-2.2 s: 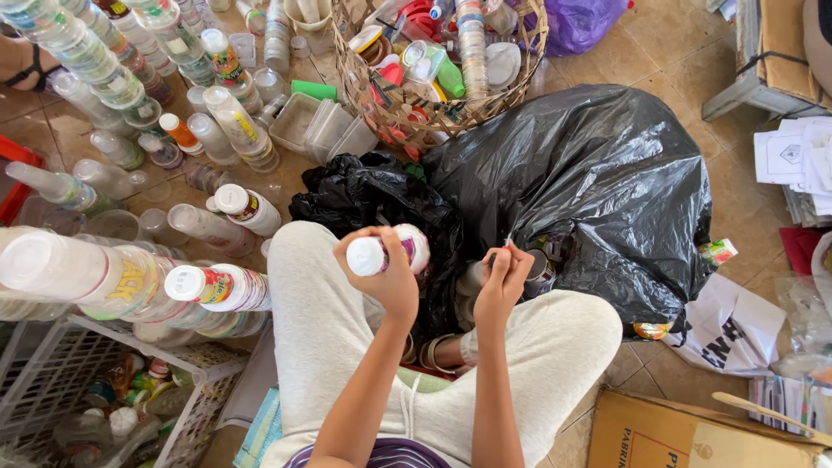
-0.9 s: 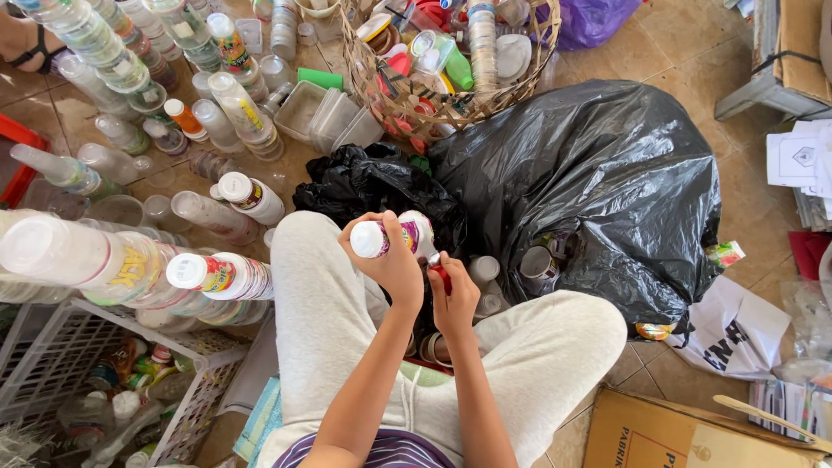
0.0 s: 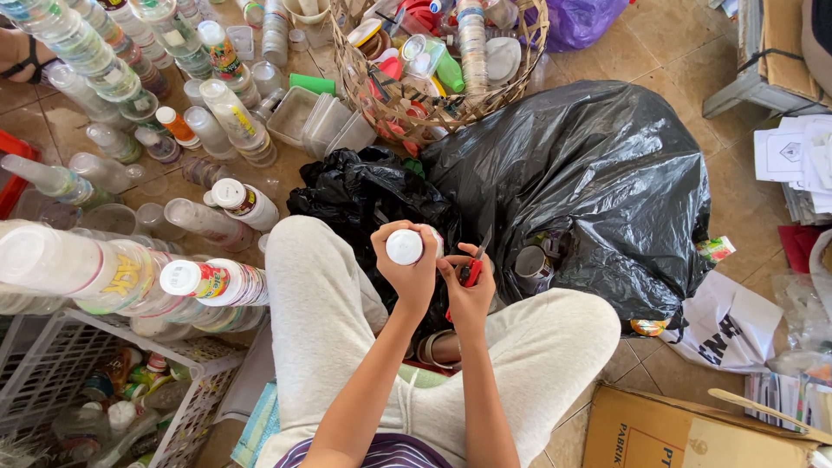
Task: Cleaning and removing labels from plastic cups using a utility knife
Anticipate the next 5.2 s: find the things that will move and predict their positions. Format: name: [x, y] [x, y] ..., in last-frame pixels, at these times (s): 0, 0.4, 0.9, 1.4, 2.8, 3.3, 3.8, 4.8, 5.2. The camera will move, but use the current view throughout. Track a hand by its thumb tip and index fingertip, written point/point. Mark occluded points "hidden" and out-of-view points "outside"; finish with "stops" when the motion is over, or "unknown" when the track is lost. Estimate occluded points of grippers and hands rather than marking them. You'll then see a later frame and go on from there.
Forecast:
white plastic cup with purple label: [410, 246] [389, 234] [406, 234] [424, 242] [381, 224] [402, 231] [419, 246] [400, 257] [406, 249]
red utility knife: [473, 272] [494, 274] [473, 253] [473, 260] [474, 251] [482, 240] [482, 245] [490, 267] [501, 276]
left hand: [427, 225]/[407, 229] [407, 223]/[391, 210] [433, 219]/[412, 216] [451, 232]/[431, 224] [390, 230]/[358, 213] [420, 236]/[397, 228] [441, 260]/[434, 252] [411, 242]/[391, 239] [396, 221]/[386, 213]
right hand: [440, 260]/[460, 247] [463, 253]/[487, 248] [443, 238]/[455, 225] [444, 254]/[459, 238] [432, 244]/[458, 236] [445, 222]/[461, 208] [450, 236]/[465, 214] [452, 270]/[472, 236] [469, 265]/[492, 245]

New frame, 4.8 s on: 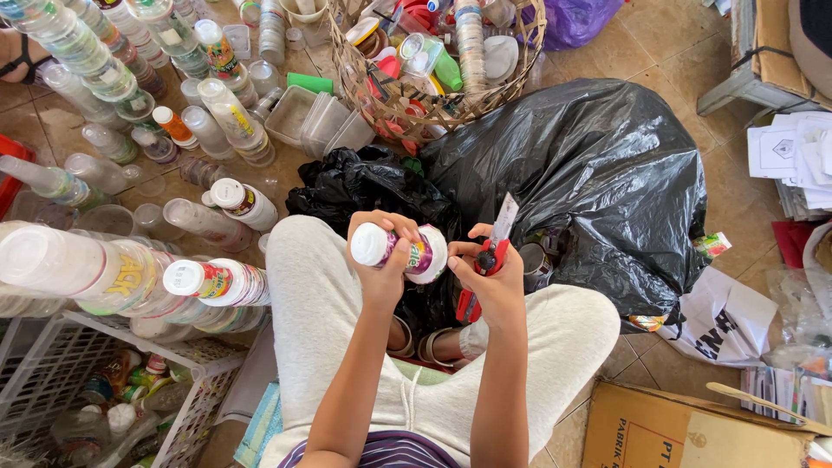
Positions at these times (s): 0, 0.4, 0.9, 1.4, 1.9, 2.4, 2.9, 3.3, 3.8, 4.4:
white plastic cup with purple label: [400, 251] [406, 243] [407, 255] [405, 259] [416, 252] [417, 246] [410, 244] [411, 242] [406, 234] [402, 220]
red utility knife: [489, 260] [500, 269] [466, 303] [467, 310] [468, 306] [467, 301] [465, 306] [463, 300] [464, 288] [462, 277]
left hand: [411, 236]/[391, 233] [396, 215]/[386, 207] [380, 229]/[374, 197] [382, 231]/[387, 207] [399, 220]/[403, 201] [401, 215]/[400, 199] [404, 218]/[394, 201] [402, 215]/[388, 201] [393, 211]/[377, 201] [396, 209]/[370, 202]
right hand: [452, 264]/[471, 230] [468, 258]/[490, 238] [471, 270]/[459, 285] [465, 277]/[453, 306] [464, 275]/[462, 311] [462, 266]/[461, 305] [455, 265]/[453, 298] [455, 260]/[449, 289] [455, 256]/[453, 286] [468, 240]/[456, 256]

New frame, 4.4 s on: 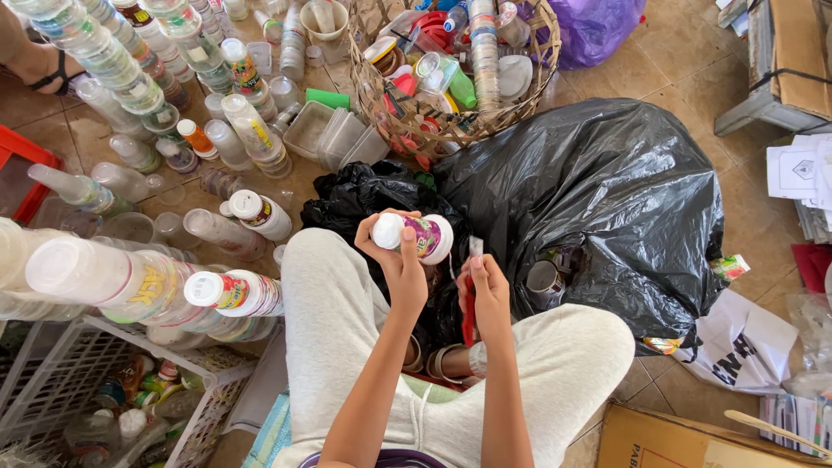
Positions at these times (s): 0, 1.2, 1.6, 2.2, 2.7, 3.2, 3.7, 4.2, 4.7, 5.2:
white plastic cup with purple label: [413, 237] [378, 227] [401, 232] [418, 262] [426, 269] stops
red utility knife: [471, 294] [463, 255] [465, 242] [474, 276] [498, 293] [495, 301] stops
left hand: [408, 226]/[382, 218] [379, 215]/[346, 218] [417, 225]/[395, 214] [426, 245]/[411, 237] [427, 247]/[420, 240] [423, 252]/[420, 243] [427, 251]/[421, 243] [434, 246]/[425, 237] [430, 246]/[421, 238] [427, 243]/[420, 236]
right hand: [477, 257]/[465, 272] [440, 243]/[455, 239] [449, 225]/[455, 222] [472, 262]/[457, 261] [488, 284]/[469, 276] [482, 290]/[464, 290] [483, 292]/[469, 296] [487, 286]/[473, 287] [488, 280]/[474, 281] [483, 286]/[470, 289]

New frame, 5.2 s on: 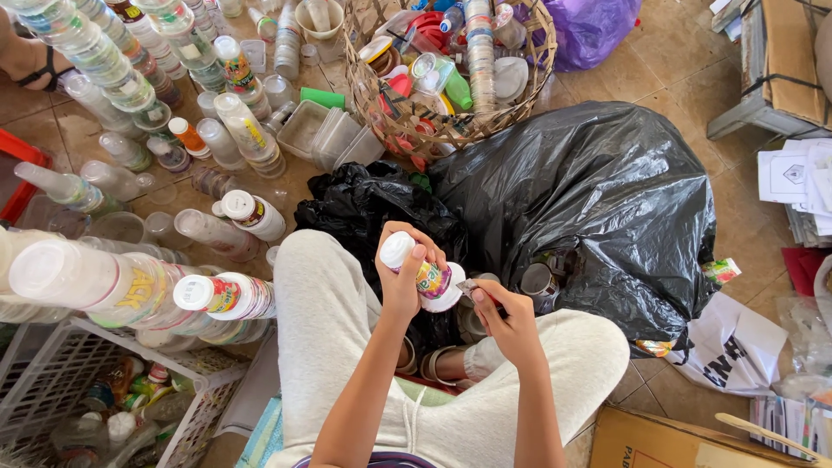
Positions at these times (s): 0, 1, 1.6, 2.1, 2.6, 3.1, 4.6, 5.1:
left hand: [422, 246]/[414, 239] [448, 248]/[431, 238] [443, 247]/[427, 238] [440, 244]/[423, 236] [442, 239]/[424, 233] [444, 238]/[421, 230] [426, 257]/[402, 242] [427, 262]/[405, 246]
right hand: [478, 289]/[465, 293] [482, 289]/[472, 297] [487, 289]/[474, 296] [483, 289]/[471, 291] [478, 289]/[470, 290] [479, 290]/[476, 297] [474, 283]/[476, 309] [475, 294]/[484, 317]

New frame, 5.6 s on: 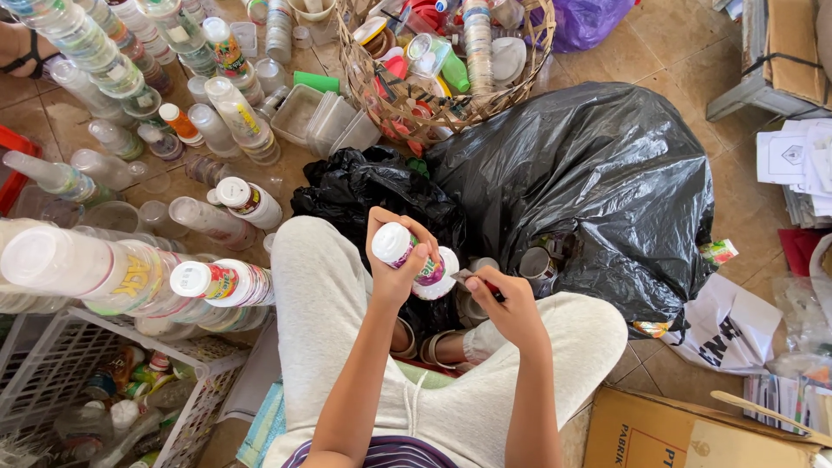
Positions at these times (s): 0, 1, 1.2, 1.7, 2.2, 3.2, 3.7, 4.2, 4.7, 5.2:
white plastic cup with purple label: [416, 260] [426, 262] [430, 261] [426, 262] [431, 263] [427, 261] [427, 258] stops
left hand: [428, 245]/[404, 229] [438, 239]/[418, 225] [442, 241]/[422, 224] [437, 242]/[417, 226] [441, 245]/[422, 229] [439, 243]/[418, 226] [439, 239]/[418, 224] [445, 237]/[423, 223] [449, 239]/[427, 222] [442, 236]/[419, 220]
right hand: [470, 278]/[474, 296] [476, 283]/[482, 305] [476, 284]/[484, 306] [474, 287]/[482, 311] [473, 291]/[483, 316] [474, 285]/[475, 308] stops

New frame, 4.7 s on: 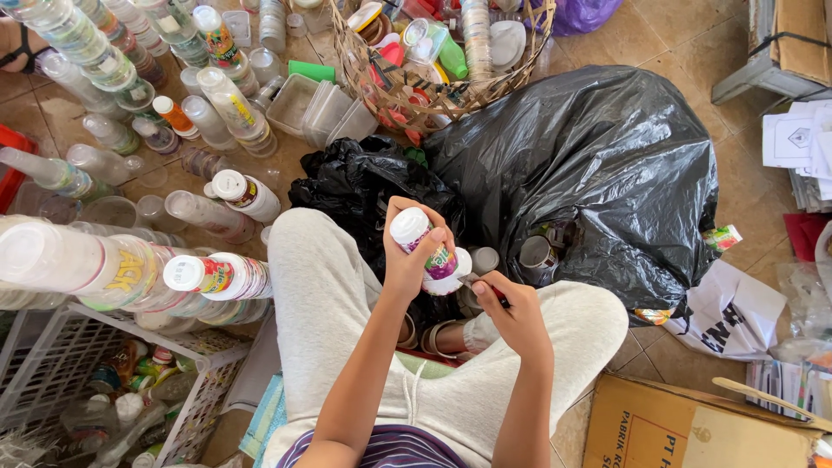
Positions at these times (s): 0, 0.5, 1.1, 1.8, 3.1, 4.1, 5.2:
white plastic cup with purple label: [430, 251] [426, 248] [423, 250] [422, 241] [430, 233] [422, 244] [431, 233]
left hand: [445, 232]/[423, 215] [438, 229]/[415, 213] [437, 229]/[412, 216] [435, 220]/[408, 209] [433, 216]/[414, 192] [440, 225]/[406, 213] [449, 219]/[412, 199]
right hand: [475, 281]/[476, 300] [473, 277]/[473, 299] [465, 276]/[464, 300] [470, 272]/[468, 291] [480, 266]/[473, 287] [467, 277]/[463, 298] [479, 267]/[472, 280]

